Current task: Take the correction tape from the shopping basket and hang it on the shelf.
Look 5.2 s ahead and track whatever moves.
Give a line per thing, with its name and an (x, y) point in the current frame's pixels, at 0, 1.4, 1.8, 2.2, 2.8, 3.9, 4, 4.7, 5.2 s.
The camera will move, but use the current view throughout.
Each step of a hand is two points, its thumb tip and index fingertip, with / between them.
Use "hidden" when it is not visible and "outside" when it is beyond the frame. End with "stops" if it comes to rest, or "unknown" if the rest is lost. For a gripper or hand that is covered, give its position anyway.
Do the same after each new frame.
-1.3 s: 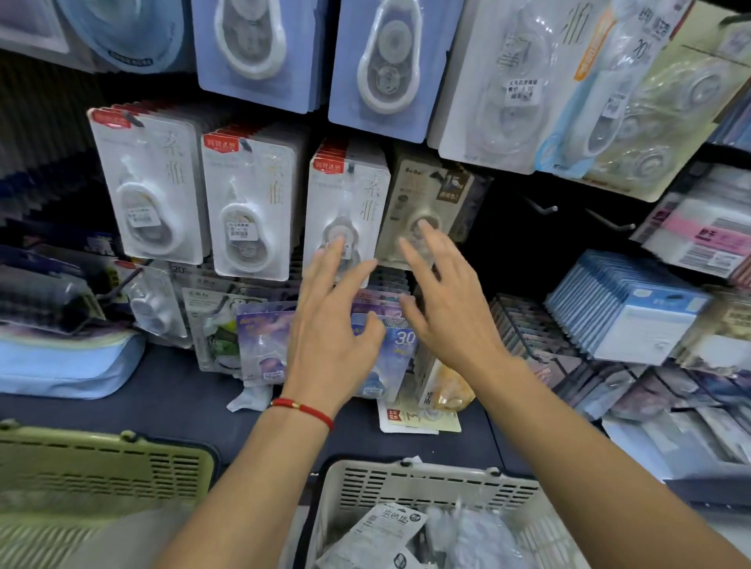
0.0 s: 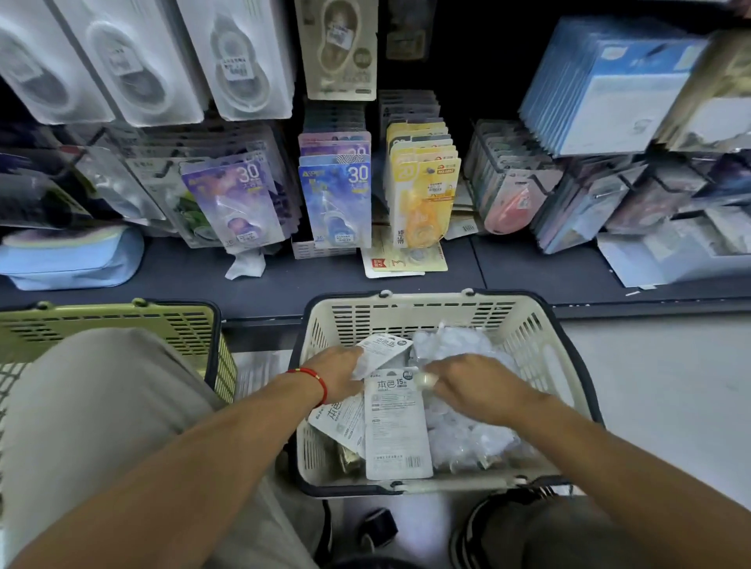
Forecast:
cream correction tape pack: (337, 422) (337, 422) (337, 422) (337, 422) (373, 406) outside outside outside hidden
cream correction tape pack: hidden (386, 399) (431, 356) (409, 302) (364, 272) (229, 77) (224, 79) (298, 65) (343, 21)
cream correction tape pack: (397, 422) (348, 274) (349, 275) (373, 276) (322, 252) (141, 28) (126, 29) (210, 53) (198, 51)
cream correction tape pack: (380, 353) (320, 248) (322, 250) (360, 264) (305, 231) (83, 20) (65, 21) (162, 53) (113, 24)
left hand: (362, 385)/(357, 353) (358, 298)/(330, 261) (359, 297)/(336, 257) (399, 315)/(378, 273) (350, 276)/(325, 243) (206, 83)/(100, 19) (199, 84)/(91, 21) (252, 71)/(203, 44) (203, 57)/(124, 24)
right hand: (434, 378)/(434, 380) (360, 452)/(392, 383) (457, 351)/(440, 342) (444, 296)/(427, 295) (377, 400)/(370, 397) outside/(377, 10) outside/(370, 16) (306, 64)/(320, 70) (354, 7)/(362, 34)

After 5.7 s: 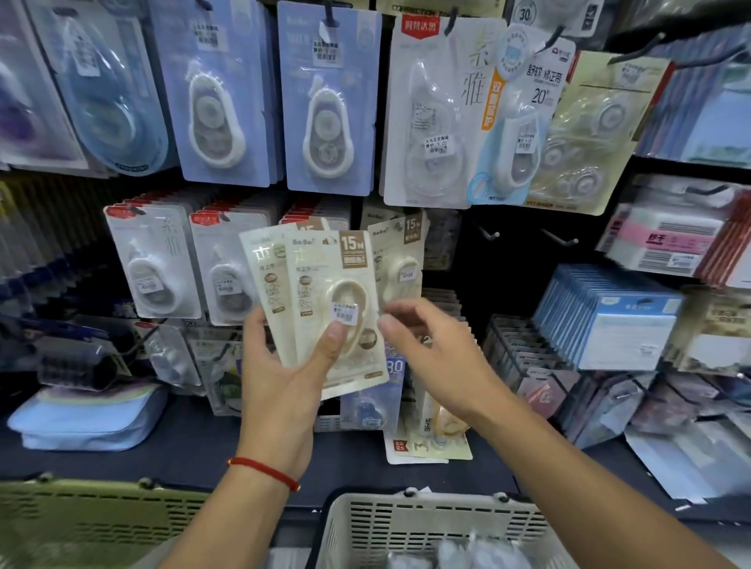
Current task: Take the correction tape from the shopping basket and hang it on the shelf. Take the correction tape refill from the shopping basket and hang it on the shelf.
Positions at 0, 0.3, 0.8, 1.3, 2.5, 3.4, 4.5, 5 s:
beige shopping basket: (446, 535) (446, 535) (446, 535) (446, 535) (446, 535) outside outside outside
cream correction tape pack: (337, 311) (395, 293) (398, 275) hidden hidden hidden hidden hidden
cream correction tape pack: (272, 287) (312, 302) (304, 296) (389, 291) stops
clear tape refill pack: hidden hidden hidden hidden hidden hidden (585, 544) (469, 535)
left hand: (341, 323)/(292, 289) (342, 319)/(311, 298) (318, 322)/(290, 295) (373, 347)/(348, 295) (337, 353)/(338, 296) (359, 545)/(315, 540) (539, 565)/(514, 551) (464, 502)/(465, 503)
right hand: (381, 318)/(384, 308) (405, 309)/(415, 300) (415, 306)/(438, 283) (424, 307)/(430, 296) (402, 339)/(380, 289) (580, 560)/(605, 568) (646, 547)/(603, 531) outside

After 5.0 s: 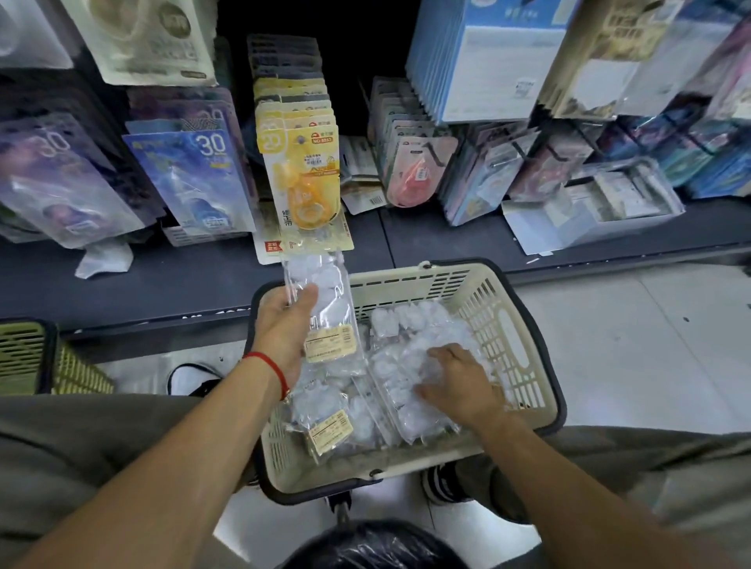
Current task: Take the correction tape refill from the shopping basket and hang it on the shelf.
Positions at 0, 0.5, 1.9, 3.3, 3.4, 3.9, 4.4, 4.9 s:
clear tape refill pack: (322, 310) (358, 336) hidden hidden hidden hidden hidden hidden
clear tape refill pack: (437, 364) (407, 336) hidden hidden hidden hidden hidden hidden
clear tape refill pack: hidden hidden (325, 322) hidden hidden (180, 25) outside (174, 12)
clear tape refill pack: hidden hidden (401, 327) (335, 194) (338, 168) outside outside outside
left hand: (315, 283)/(319, 285) (379, 313)/(359, 313) (335, 322)/(310, 298) (346, 213)/(311, 179) (341, 169)/(296, 136) outside outside outside
right hand: (419, 387)/(431, 356) (427, 328)/(413, 327) (416, 316)/(419, 300) (369, 205)/(370, 206) (353, 190)/(349, 185) (307, 15)/outside outside outside

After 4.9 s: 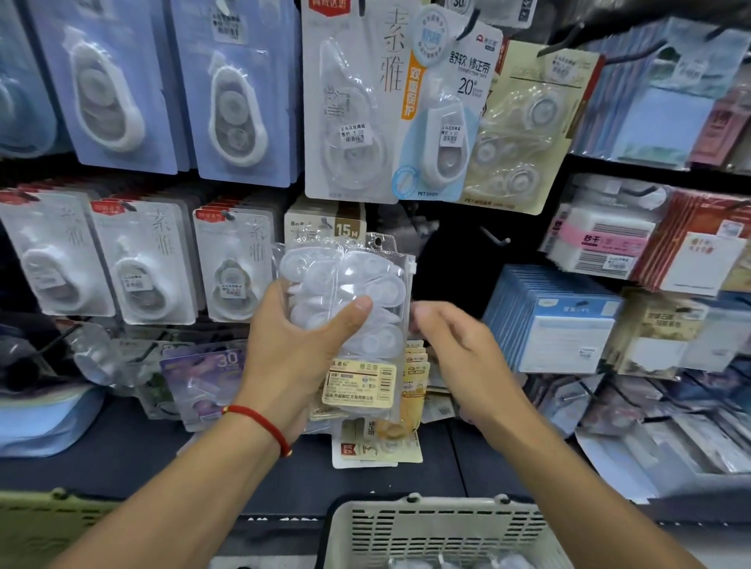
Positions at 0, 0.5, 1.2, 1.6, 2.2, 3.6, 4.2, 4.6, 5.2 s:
clear tape refill pack: hidden hidden hidden hidden (330, 315) (409, 273) (403, 240) (394, 252) (394, 252)
clear tape refill pack: hidden hidden (341, 324) (393, 341) (426, 301) hidden hidden hidden hidden
clear tape refill pack: (366, 328) (430, 318) (418, 294) (418, 294) hidden hidden hidden hidden hidden
left hand: (374, 308)/(330, 283) (369, 307)/(340, 284) (356, 296)/(312, 266) (359, 307)/(350, 290) (331, 314)/(335, 277) (357, 334)/(357, 289) (329, 341)/(344, 269) (318, 357)/(330, 286) outside
right hand: (416, 306)/(401, 306) (444, 316)/(443, 307) (440, 301)/(456, 281) (415, 324)/(407, 330) (452, 287)/(437, 294) (435, 318)/(449, 284) (398, 296)/(389, 242) (421, 332)/(413, 308) outside

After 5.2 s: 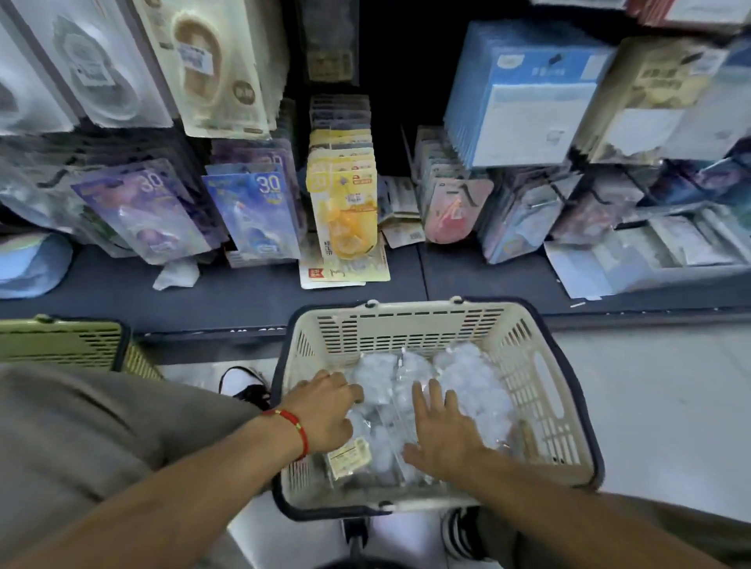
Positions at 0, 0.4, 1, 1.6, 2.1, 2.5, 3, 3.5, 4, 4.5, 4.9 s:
clear tape refill pack: (413, 393) (429, 382) (376, 380) hidden hidden hidden hidden hidden hidden hidden hidden
clear tape refill pack: hidden hidden (483, 375) (385, 380) (382, 392) hidden hidden hidden hidden hidden hidden
clear tape refill pack: hidden hidden hidden hidden (480, 384) (408, 377) (398, 389) (372, 301) (239, 72) (204, 77) (266, 73)
clear tape refill pack: hidden hidden hidden hidden hidden hidden (469, 385) (424, 293) (351, 53) (327, 55) outside
left hand: (344, 419)/(360, 395) (427, 393)/(413, 383) (374, 377)/(378, 366) (394, 371)/(382, 361) (385, 372)/(382, 376) (403, 366)/(381, 354) (398, 379)/(371, 352) (385, 298)/(362, 268) (259, 80)/outside (203, 58)/outside (260, 61)/(208, 17)
right hand: (399, 445)/(418, 380) (445, 399)/(428, 367) (505, 382)/(503, 392) (423, 389)/(408, 406) (500, 383)/(501, 399) (419, 377)/(411, 373) (469, 407)/(474, 402) (425, 279)/(427, 284) (368, 48)/(377, 73) (356, 38)/(368, 30) (277, 93)/(287, 99)

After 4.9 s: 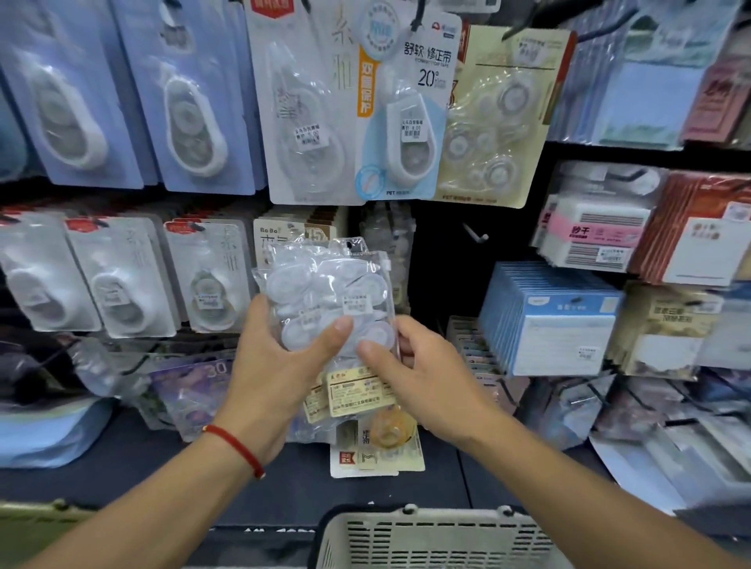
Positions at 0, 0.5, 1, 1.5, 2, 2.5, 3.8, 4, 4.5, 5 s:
clear tape refill pack: hidden hidden hidden hidden (298, 304) (314, 302) (388, 265) (389, 249) (384, 262) (384, 262)
clear tape refill pack: hidden (302, 329) (290, 322) (343, 337) (395, 312) (388, 274) hidden hidden hidden hidden
clear tape refill pack: (356, 331) (406, 302) (405, 304) (391, 259) hidden hidden hidden hidden hidden hidden
left hand: (352, 323)/(314, 284) (307, 296)/(287, 273) (300, 288)/(275, 272) (357, 314)/(325, 293) (298, 305)/(290, 287) (313, 314)/(304, 279) (304, 351)/(320, 286) (297, 357)/(319, 290) (296, 387)/(322, 335) outside
right hand: (359, 341)/(361, 335) (412, 310)/(412, 321) (415, 303)/(409, 314) (360, 339)/(363, 337) (413, 311)/(412, 326) (394, 321)/(407, 297) (383, 328)/(372, 278) (381, 313)/(377, 260) (413, 357)/(403, 328) outside

